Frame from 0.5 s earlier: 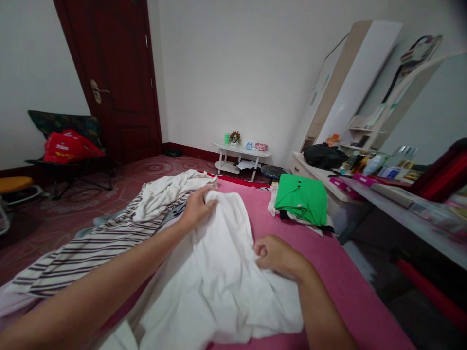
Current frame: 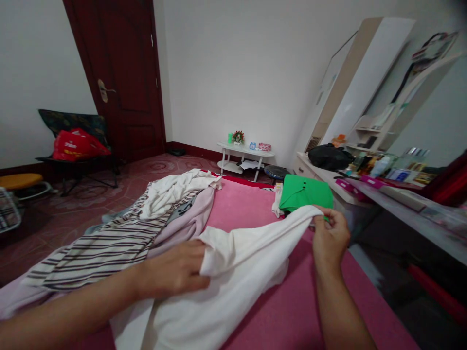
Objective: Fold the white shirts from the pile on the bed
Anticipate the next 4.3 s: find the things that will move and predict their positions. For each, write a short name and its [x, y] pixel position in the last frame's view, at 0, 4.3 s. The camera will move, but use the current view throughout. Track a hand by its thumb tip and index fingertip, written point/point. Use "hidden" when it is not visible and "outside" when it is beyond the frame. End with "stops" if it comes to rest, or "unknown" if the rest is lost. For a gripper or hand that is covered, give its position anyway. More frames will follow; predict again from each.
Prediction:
white T-shirt: [230, 277] [284, 287]
left hand: [207, 273]/[207, 280] outside
right hand: [316, 214]/[318, 210] [319, 233]/[318, 225]

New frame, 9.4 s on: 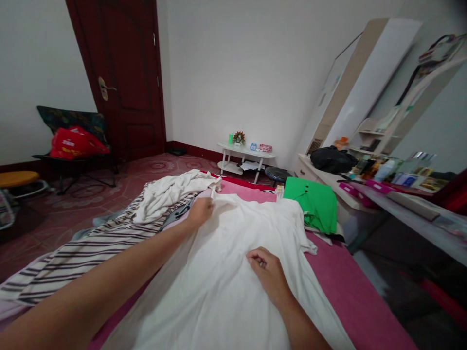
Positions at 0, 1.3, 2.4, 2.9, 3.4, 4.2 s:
white T-shirt: hidden [258, 264] [249, 249] [245, 244] [245, 264] [239, 291]
right hand: [252, 258]/[248, 259] [311, 237]/[308, 232] [264, 202]/[270, 194] unknown

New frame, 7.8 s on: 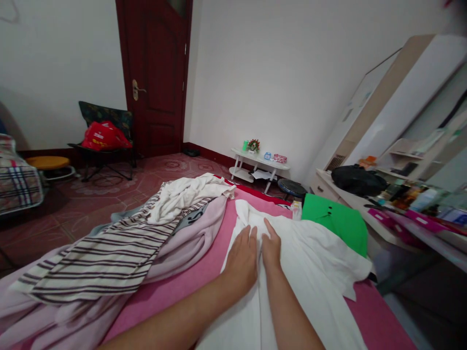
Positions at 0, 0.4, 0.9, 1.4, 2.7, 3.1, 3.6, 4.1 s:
white T-shirt: [292, 282] [297, 280] [286, 264] [291, 256] [280, 275] [278, 272] [280, 283] [287, 290]
left hand: [251, 262]/[258, 241] [254, 257]/[252, 237] [254, 256]/[254, 242] [252, 258]/[254, 243] [249, 259]/[262, 252] stops
right hand: [263, 233]/[265, 218] [274, 237]/[282, 227] [255, 213]/[255, 207] [263, 213]/[262, 211] [274, 224]/[279, 228] [282, 222]/[281, 218] [312, 247]/[308, 240] [355, 257]/[361, 261]

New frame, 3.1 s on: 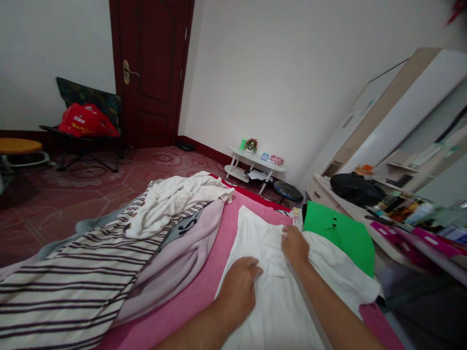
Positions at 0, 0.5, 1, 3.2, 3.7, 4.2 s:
white T-shirt: [281, 297] [285, 314] [292, 320] [260, 332] [264, 293] [260, 294]
left hand: [249, 282]/[264, 271] [248, 280]/[265, 274] [250, 279]/[265, 275] [249, 239]/[248, 225] [246, 243]/[251, 229] [247, 241]/[247, 223]
right hand: [285, 234]/[284, 229] [321, 268]/[316, 258] [366, 280]/[372, 285] [300, 306]/[290, 291] unknown

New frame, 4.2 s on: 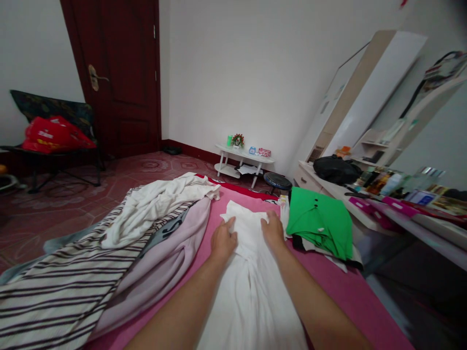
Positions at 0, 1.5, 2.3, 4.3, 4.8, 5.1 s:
white T-shirt: [250, 282] [249, 282] [246, 281] hidden [254, 324] [253, 325]
left hand: [234, 234]/[233, 217] [241, 242]/[247, 238] [237, 243]/[240, 239] unknown

